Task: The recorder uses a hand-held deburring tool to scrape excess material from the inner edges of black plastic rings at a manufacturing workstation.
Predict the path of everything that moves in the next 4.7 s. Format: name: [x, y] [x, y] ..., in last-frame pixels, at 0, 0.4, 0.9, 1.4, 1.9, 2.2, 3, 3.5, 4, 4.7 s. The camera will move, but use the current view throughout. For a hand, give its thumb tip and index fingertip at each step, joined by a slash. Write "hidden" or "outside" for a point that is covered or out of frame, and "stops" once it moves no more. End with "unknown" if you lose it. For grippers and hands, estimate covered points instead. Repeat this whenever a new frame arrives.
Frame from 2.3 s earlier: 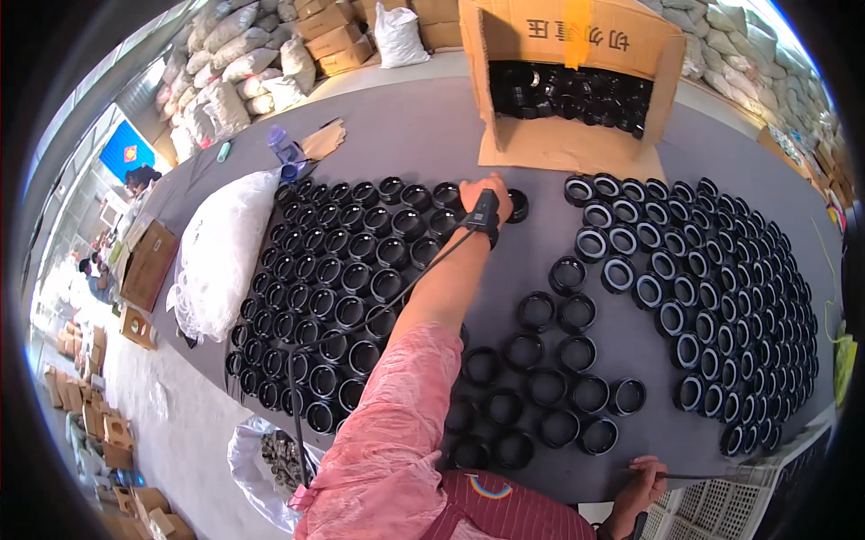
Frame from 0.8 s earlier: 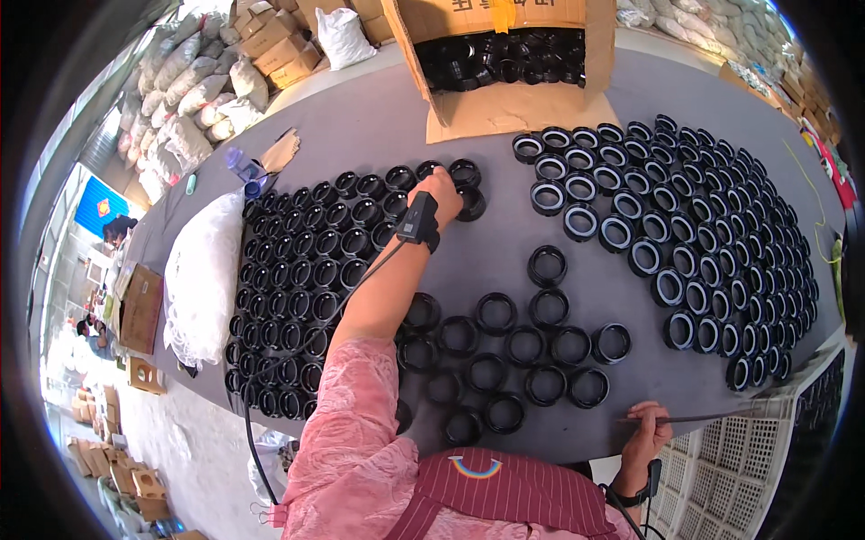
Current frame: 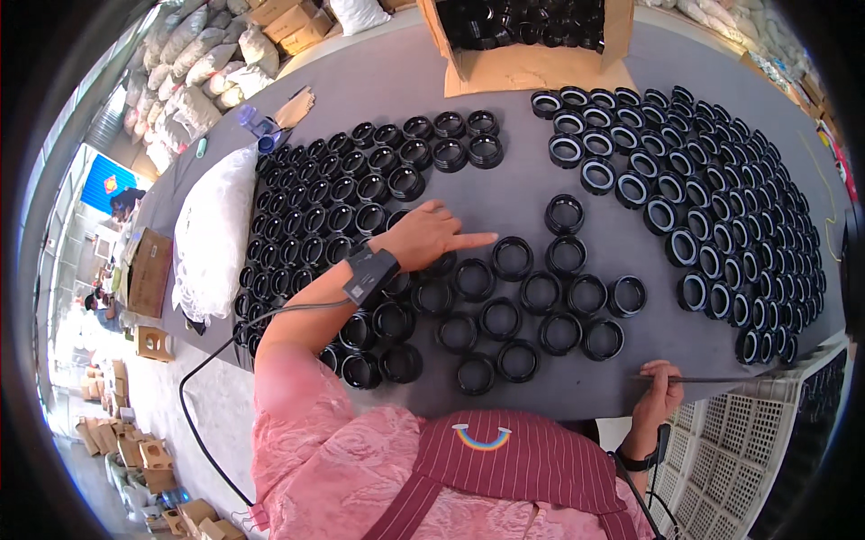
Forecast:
black plastic ring: [511, 258] [508, 248] [482, 186] stops
black plastic ring: [437, 262] [441, 230] [446, 194] [445, 189] [439, 182] stops
black plastic ring: [473, 279] [473, 279] [473, 279] [473, 279] [477, 281] [486, 244] [481, 215] stops
black plastic ring: [432, 296] [432, 296] [432, 296] [432, 296] [437, 302] [449, 250] [441, 217] stops
black plastic ring: [499, 319] [499, 319] [499, 319] [499, 319] [499, 319] [499, 319] [499, 319] [498, 308] [481, 248] [480, 249]
black plastic ring: [458, 332] [458, 332] [458, 332] [458, 332] [458, 332] [458, 332] [458, 332] [460, 318] [443, 258] [433, 255]
black plastic ring: [516, 360] [516, 360] [516, 360] [516, 360] [516, 360] [516, 360] [516, 360] [516, 360] [516, 360] [514, 336]
black plastic ring: [474, 374] [474, 374] [474, 374] [474, 374] [474, 374] [474, 374] [474, 374] [474, 374] [474, 374] [471, 357]
left hand: [442, 237]/[493, 238] [478, 240]/[497, 246] [453, 184]/[470, 187] [451, 184]/[474, 180] [448, 283]/[465, 283] [459, 242]/[473, 245] [402, 226]/[422, 215] [469, 307]/[489, 309] [453, 244]/[469, 247] [488, 343]/[496, 340]

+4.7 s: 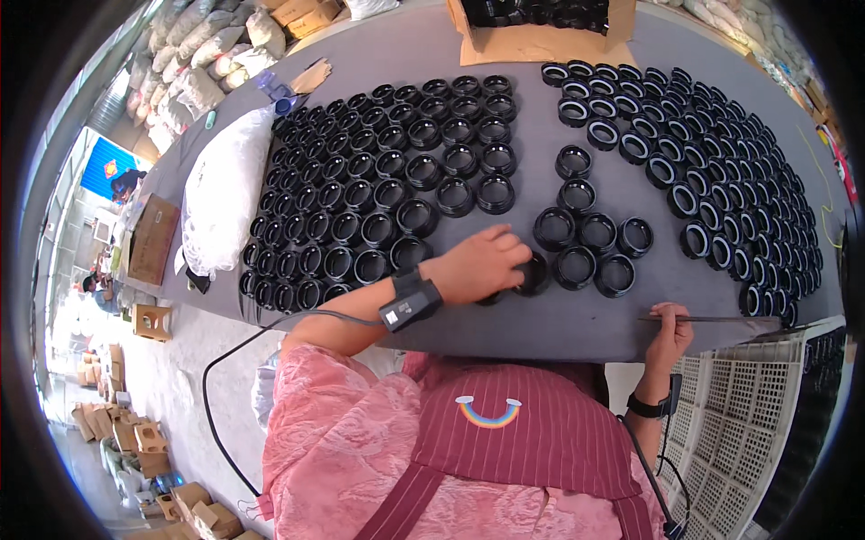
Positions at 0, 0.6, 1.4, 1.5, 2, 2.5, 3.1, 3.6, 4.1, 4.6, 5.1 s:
thin metal deburring tool: [703, 319] [700, 320] [705, 317] [703, 314] [708, 313] [709, 316] [712, 314] [708, 309] [714, 307] [609, 295] [520, 293]
black plastic ring: [530, 273] [501, 236] [495, 229] stops
black plastic ring: [488, 293] [473, 264] [453, 228] stops
black plastic ring: [554, 228] [554, 228] [471, 277] [460, 270] stops
black plastic ring: [574, 267] [574, 267] [516, 284] [505, 275] [498, 273] stops
black plastic ring: [596, 232] [596, 232] [596, 232] [596, 232] [596, 232] [596, 232] [605, 231] [513, 316] [481, 315] [448, 313] [448, 313]
black plastic ring: [614, 274] [614, 274] [614, 274] [614, 274] [614, 274] [614, 274] [625, 270] [548, 338] [498, 311] stops
left hand: [504, 282]/[512, 280] [494, 240]/[524, 229] [512, 312]/[509, 297] [500, 300]/[495, 286] [495, 297]/[491, 259] [455, 343]/[453, 332] [609, 289]/[615, 270] [536, 365]/[535, 348] [495, 338]/[497, 308] [452, 329]/[420, 297] [455, 330]/[418, 310]
right hand: [667, 308]/[659, 313] [666, 307]/[658, 312] [669, 307]/[661, 311] [668, 305]/[660, 310] [671, 304]/[664, 309] [685, 306]/[672, 313] [684, 306]/[671, 316] [682, 303]/[668, 313] [682, 302]/[671, 311] [556, 327]/[554, 329] [512, 327]/[523, 328]

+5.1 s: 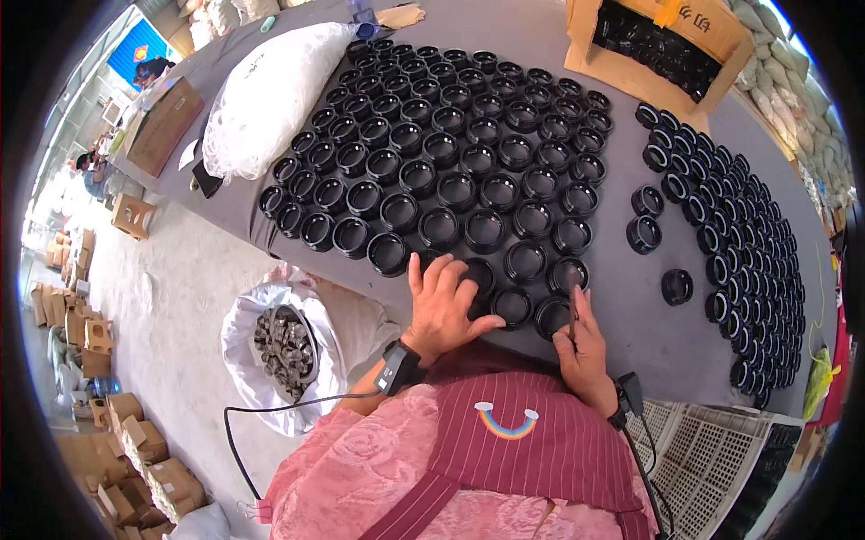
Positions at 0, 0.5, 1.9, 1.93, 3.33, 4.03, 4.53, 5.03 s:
thin metal deburring tool: [572, 305] [516, 326] [710, 377] [711, 379] [717, 363] [703, 376] [714, 354] [701, 361]
left hand: [504, 322]/[469, 290] [499, 326]/[480, 279] [508, 362]/[523, 347] [508, 363]/[524, 349] [429, 310]/[424, 310] [431, 312]/[427, 310] [450, 307]/[446, 306] [492, 321]/[487, 321]
right hand: [556, 335]/[563, 338] [541, 339]/[536, 324] [683, 367]/[674, 364] [683, 368]/[674, 363] [686, 351]/[672, 347] [669, 369]/[660, 363] [678, 372]/[664, 372] [675, 379]/[662, 382]

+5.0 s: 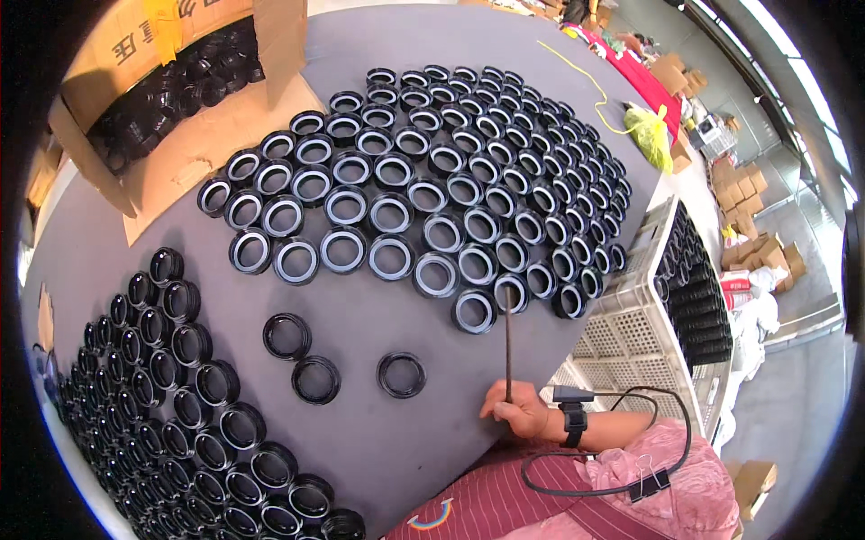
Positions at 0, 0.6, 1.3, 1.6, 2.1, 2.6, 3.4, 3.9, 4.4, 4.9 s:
thin metal deburring tool: [508, 351] [529, 352] [533, 342] [530, 353] [528, 363] [540, 363] [480, 385] [429, 341] [465, 323] [515, 327]
black plastic ring: [315, 379] [315, 379] [315, 379] [315, 379] [298, 377] hidden hidden hidden [253, 377] [253, 377]
black plastic ring: [286, 336] [286, 336] [286, 336] [286, 336] [281, 335] [263, 333] [235, 329] stops
black ring with pale inner rim: hidden hidden [385, 258] [385, 258] [385, 258] [385, 258] [385, 258] [385, 258] [383, 254] [399, 334]
black ring with pale inner rim: hidden hidden [340, 253] [340, 253] [340, 253] [340, 253] [340, 253] [340, 253] [339, 241] [348, 319]
left hand: [335, 450]/[332, 451] [387, 489]/[383, 488] [429, 515]/[416, 510] [430, 367]/[408, 329] [345, 372]/[316, 330] [281, 331]/[248, 292] [262, 254]/[263, 226] [270, 270]/[269, 238] [376, 286]/[366, 261] [397, 354]/[377, 340]
right hand: [497, 405]/[488, 414] [504, 391]/[490, 401] [482, 376]/[475, 373] [481, 386]/[474, 386] [484, 397]/[476, 399] [489, 405]/[481, 405] [479, 395]/[467, 395] [459, 379]/[459, 383] [484, 381]/[470, 382] [519, 360]/[508, 370]

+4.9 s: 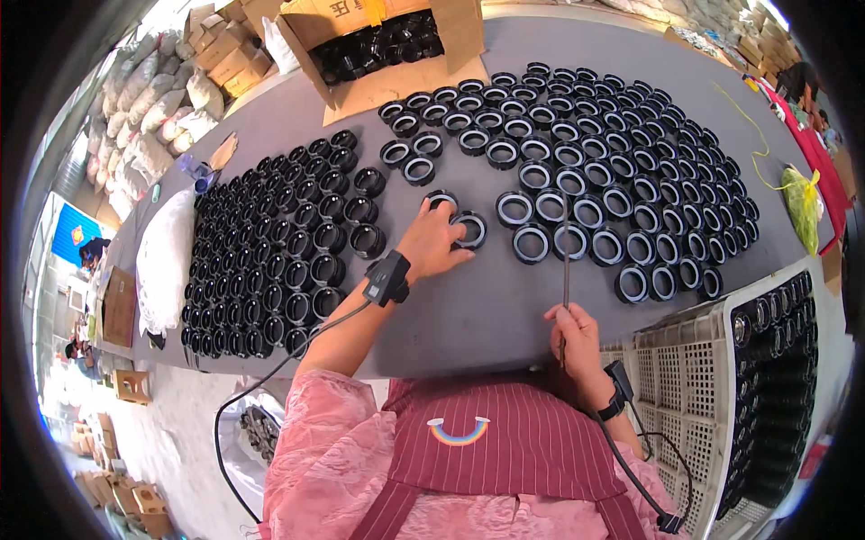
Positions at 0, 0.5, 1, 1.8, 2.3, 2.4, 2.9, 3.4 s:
thin metal deburring tool: [566, 277] [612, 304] [584, 335] [588, 329] [547, 329] [537, 341] [595, 322] [601, 324]
black ring with pale inner rim: [468, 229] [499, 320] [494, 327] [491, 327] [487, 327] [486, 331] [402, 308] [369, 283]
black ring with pale inner rim: [439, 205] [466, 287] stops
left hand: [466, 257]/[457, 239] [494, 352]/[492, 325] [490, 357]/[490, 342] [491, 358]/[488, 343] [492, 358]/[485, 330] [493, 359]/[482, 321] [428, 329]/[402, 295] [469, 319]/[450, 271]
right hand: [557, 310]/[545, 318] [558, 314]/[552, 314] [527, 330]/[524, 330] [519, 320]/[524, 321] [502, 333]/[501, 330] [502, 333]/[501, 331] [561, 319]/[553, 322] [553, 321]/[543, 323]

